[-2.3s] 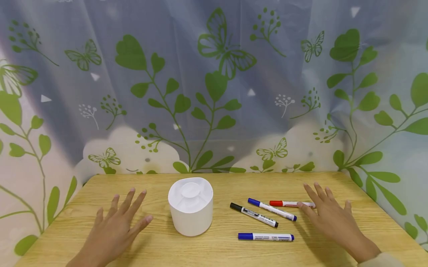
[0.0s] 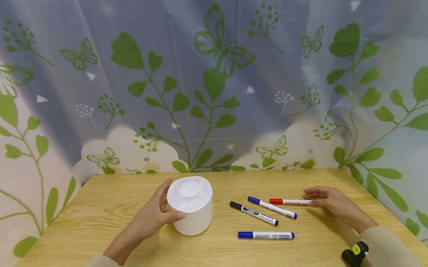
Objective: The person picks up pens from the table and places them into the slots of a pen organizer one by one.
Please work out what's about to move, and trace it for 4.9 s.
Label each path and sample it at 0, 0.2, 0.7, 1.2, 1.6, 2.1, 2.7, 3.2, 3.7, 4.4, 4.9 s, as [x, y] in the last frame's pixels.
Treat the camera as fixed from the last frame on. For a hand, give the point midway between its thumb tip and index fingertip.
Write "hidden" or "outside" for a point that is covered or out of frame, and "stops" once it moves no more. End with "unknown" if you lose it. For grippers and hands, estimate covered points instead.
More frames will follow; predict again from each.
red-capped white marker: [292, 202] [292, 202] [292, 202] [292, 202] [293, 201] [293, 198] [289, 194] [289, 184] [276, 178] [256, 175] [241, 173]
right hand: [301, 193] [299, 195] [298, 197] [298, 200] [298, 199] [298, 195] [294, 187] [290, 177] [278, 168] [262, 162] [249, 160]

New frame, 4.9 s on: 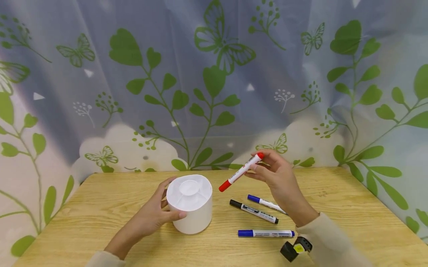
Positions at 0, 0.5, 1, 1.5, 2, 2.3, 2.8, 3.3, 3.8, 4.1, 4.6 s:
red-capped white marker: [241, 171] [228, 170] [218, 176] [212, 182] [209, 185] [209, 186] [209, 187] [210, 188] [210, 186] [207, 181] [207, 181]
right hand: [250, 159] [236, 158] [222, 161] [213, 172] [210, 180] [209, 182] [208, 184] [208, 186] [211, 183] [219, 180] [248, 178]

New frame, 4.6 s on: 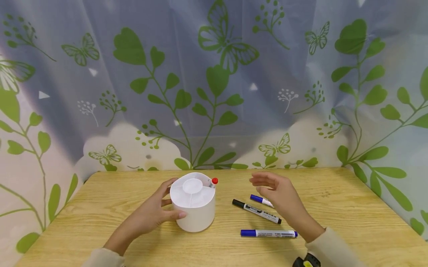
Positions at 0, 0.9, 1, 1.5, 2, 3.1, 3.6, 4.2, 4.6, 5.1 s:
blue-capped white marker: [265, 202] [265, 202] [265, 202] [265, 202] [273, 205] [273, 200] [273, 194] [273, 189] [270, 183] [259, 177]
right hand: [251, 178] [282, 195] [283, 196] [282, 202] [280, 206] [280, 199] [278, 188] [277, 179] [276, 172] [268, 165]

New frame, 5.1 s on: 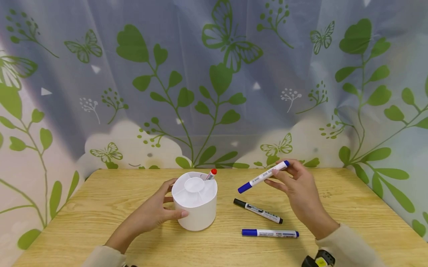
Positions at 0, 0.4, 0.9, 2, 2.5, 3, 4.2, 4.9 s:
blue-capped white marker: [263, 177] [249, 174] [233, 175] [210, 188] [208, 191] [209, 193] [214, 186] [214, 186]
right hand: [271, 165] [257, 163] [241, 162] [209, 181] [206, 185] [206, 189] [235, 183] [260, 194]

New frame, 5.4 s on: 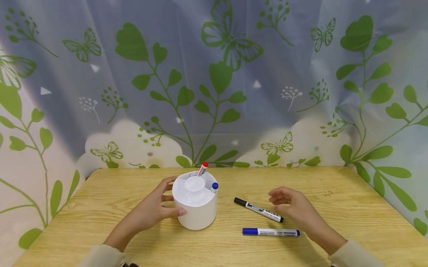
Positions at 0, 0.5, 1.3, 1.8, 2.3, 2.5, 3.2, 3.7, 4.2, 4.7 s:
black-capped marker: [259, 210] [259, 210] [258, 209] [258, 206] [259, 200] [259, 199] [259, 194] [257, 193] [257, 187] [254, 179]
right hand: [267, 198] [266, 204] [268, 213] [268, 209] [266, 200] [266, 197] [265, 187] [263, 182] [265, 176] [264, 167]

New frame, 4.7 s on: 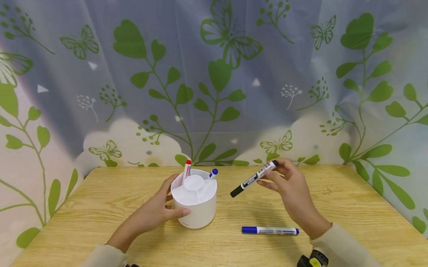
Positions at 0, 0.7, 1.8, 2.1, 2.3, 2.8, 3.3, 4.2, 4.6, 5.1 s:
black-capped marker: [254, 179] [240, 172] [215, 183] [211, 186] [210, 187] [209, 189] stops
right hand: [263, 166] [250, 161] [216, 170] [211, 176] [209, 180] [208, 184] [208, 187] [220, 183] [240, 183] [260, 194]

